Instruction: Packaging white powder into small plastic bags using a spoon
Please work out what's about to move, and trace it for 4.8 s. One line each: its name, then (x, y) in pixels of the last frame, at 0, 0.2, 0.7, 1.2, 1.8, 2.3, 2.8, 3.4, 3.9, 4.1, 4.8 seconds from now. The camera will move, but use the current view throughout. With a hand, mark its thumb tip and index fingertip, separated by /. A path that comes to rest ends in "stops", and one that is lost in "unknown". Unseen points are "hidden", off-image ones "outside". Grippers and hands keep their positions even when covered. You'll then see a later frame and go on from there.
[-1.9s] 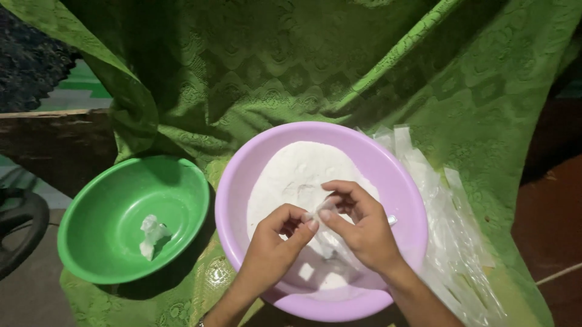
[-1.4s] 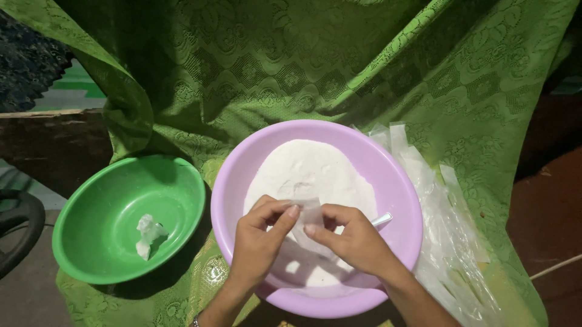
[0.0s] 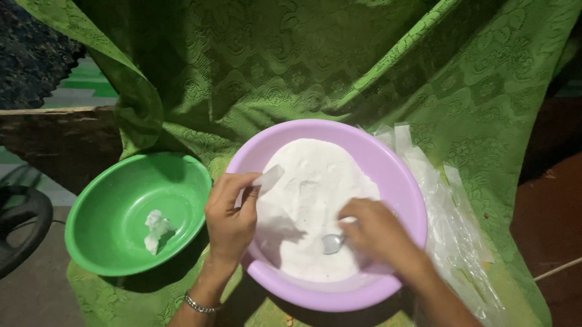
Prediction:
metal spoon: (340, 241) (350, 234) (349, 228) (344, 239) (368, 220) (366, 216) (360, 214) (350, 218) (343, 201) (337, 197) (372, 187)
small clear plastic bag: (265, 189) (282, 205) (295, 208) (301, 220) (302, 226) (303, 229) (304, 232) (300, 236) (294, 226) (286, 224) (274, 198)
left hand: (257, 183)/(261, 178) (280, 202)/(283, 193) (290, 200)/(295, 200) (298, 210)/(289, 220) (303, 217)/(299, 225) (303, 220)/(300, 227) (306, 222)/(303, 230) (308, 219)/(308, 233) (302, 208)/(313, 209) (299, 201)/(312, 198) (271, 181)/(285, 176)
right hand: (344, 228)/(339, 221) (365, 234)/(365, 229) (367, 225)/(365, 225) (351, 235)/(363, 235) (386, 219)/(393, 221) (383, 212)/(394, 216) (376, 212)/(385, 213) (366, 215)/(375, 214) (355, 205)/(367, 201) (348, 200)/(363, 197) (383, 193)/(397, 188)

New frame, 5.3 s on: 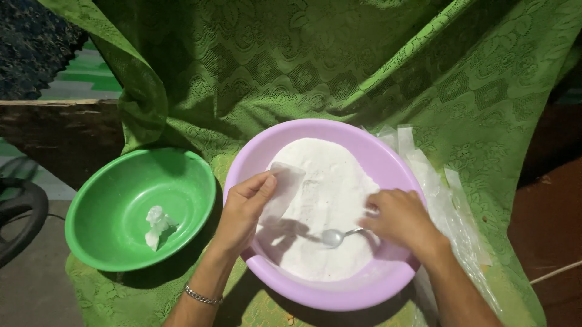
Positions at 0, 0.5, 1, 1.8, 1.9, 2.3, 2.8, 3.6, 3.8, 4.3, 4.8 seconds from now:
metal spoon: (353, 232) (386, 218) stops
small clear plastic bag: (280, 193) (310, 185) (308, 194) (320, 177) (314, 187) (310, 212) (299, 221) (304, 216) (304, 207) (297, 202) (309, 210)
left hand: (273, 175)/(283, 168) (287, 189)/(291, 167) (300, 188)/(323, 191) (293, 192)/(294, 216) (296, 197)/(296, 218) (297, 200)/(299, 216) (306, 219)/(310, 214) (303, 218)/(300, 220) (301, 206)/(301, 209) (304, 207)/(299, 201) (312, 208)/(312, 203)
right hand: (362, 229)/(368, 216) (318, 180)/(316, 179) (312, 188)/(306, 190) (343, 172)/(370, 145) (319, 196)/(319, 167) (317, 214)/(316, 222) (310, 217)/(306, 228) (307, 210)/(311, 225) (309, 212)/(311, 223) (299, 219)/(292, 215) (311, 207)/(311, 207)

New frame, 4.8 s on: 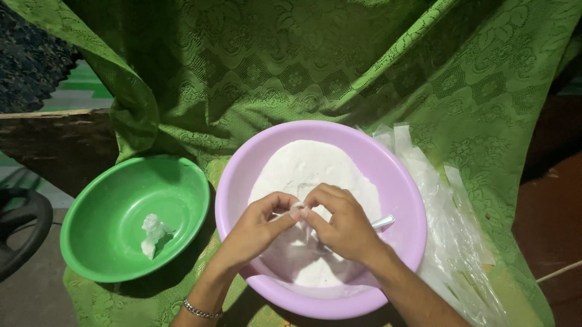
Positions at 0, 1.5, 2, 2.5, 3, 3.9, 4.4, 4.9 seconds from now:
small clear plastic bag: (299, 216) (289, 214) (264, 193) (139, 207) (135, 215) (126, 230) stops
small clear plastic bag: (467, 214) (467, 214) (467, 214) (467, 214) (467, 214) (467, 214) (470, 218) (480, 214)
left hand: (303, 213)/(304, 208) (279, 195)/(285, 192) (252, 180)/(256, 174) (119, 196)/(125, 200) (145, 195)/(141, 177) (305, 228)/(302, 210) stops
right hand: (303, 212)/(303, 212) (297, 236)/(300, 239) (305, 218)/(305, 205) (308, 208)/(313, 213) (308, 209)/(313, 214) (484, 214)/(487, 213) (492, 248)/(489, 248) (497, 211)/(501, 197)

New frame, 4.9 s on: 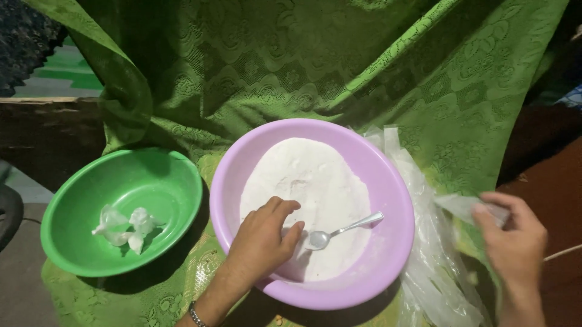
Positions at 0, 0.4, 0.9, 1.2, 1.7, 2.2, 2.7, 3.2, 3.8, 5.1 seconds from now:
metal spoon: (346, 229) (346, 229) (346, 229) (346, 229) (346, 229) (346, 229) (335, 235) (334, 221) (324, 235) (355, 208)
small clear plastic bag: (471, 210) (314, 215) (308, 197) (267, 187) (273, 204) (299, 210) (289, 212) (284, 204) (287, 216) (297, 218)
left hand: (300, 226)/(298, 208) (301, 234)/(304, 191) (294, 207)/(292, 212) (261, 187)/(264, 184) (264, 193)/(269, 190) (287, 210)/(288, 205) (285, 207)/(287, 205) (281, 200)/(281, 201) (286, 210)/(281, 214) (297, 206)/(291, 221)
right hand: (479, 210)/(483, 197) (293, 226)/(281, 212) (301, 201)/(298, 170) (283, 236)/(290, 238) (274, 242)/(289, 243) (323, 202)/(323, 207) (345, 231)/(360, 223) (348, 224)/(345, 219) (326, 232)/(340, 237) (366, 207)/(376, 209)

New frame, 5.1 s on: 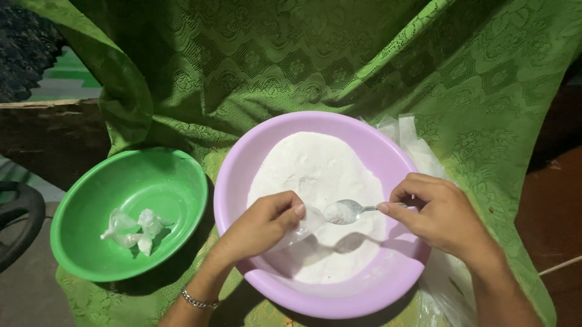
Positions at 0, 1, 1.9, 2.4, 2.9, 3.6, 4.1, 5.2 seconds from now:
metal spoon: (368, 209) (381, 199) (372, 212) (367, 207) (353, 212) (345, 184) (373, 168) (340, 233)
small clear plastic bag: (303, 226) (315, 220) (319, 225) (306, 239) (308, 238) (302, 198) (279, 185) (270, 192)
left hand: (305, 208)/(299, 223) (312, 214)/(310, 212) (317, 212)/(317, 215) (312, 216)/(312, 235) (316, 211)/(316, 233) (303, 195)/(310, 177) (275, 180)/(279, 172) (266, 181)/(270, 178)
right hand: (380, 208)/(391, 209) (397, 198)/(408, 201) (387, 208)/(397, 209) (380, 203)/(389, 202) (361, 208)/(377, 207) (355, 185)/(382, 187) (390, 171)/(402, 167) (350, 234)/(360, 228)

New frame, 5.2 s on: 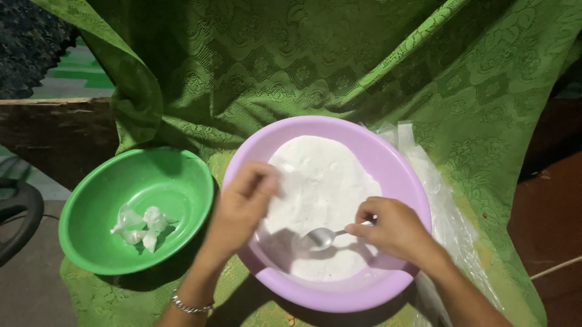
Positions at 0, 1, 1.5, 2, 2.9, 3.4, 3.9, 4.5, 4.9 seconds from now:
metal spoon: (342, 233) (383, 192) (358, 192) (369, 171) (345, 234) stops
small clear plastic bag: (277, 191) (320, 217) (314, 211) (279, 187) (306, 193) (334, 168) (350, 157) (322, 255) (319, 201)
left hand: (273, 180)/(277, 177) (319, 217)/(320, 211) (321, 217)/(327, 203) (278, 183)/(282, 170) (301, 195)/(301, 176) (301, 195)/(322, 201) (304, 202)/(301, 223) (308, 210)/(293, 225) (307, 202)/(304, 212)
right hand: (351, 234)/(361, 229) (398, 189)/(407, 193) (373, 196)/(382, 189) (384, 175)/(396, 172) (297, 215)/(294, 209) (320, 186)/(316, 188) (358, 167)/(388, 142) (308, 211)/(295, 185) (314, 202)/(315, 209)

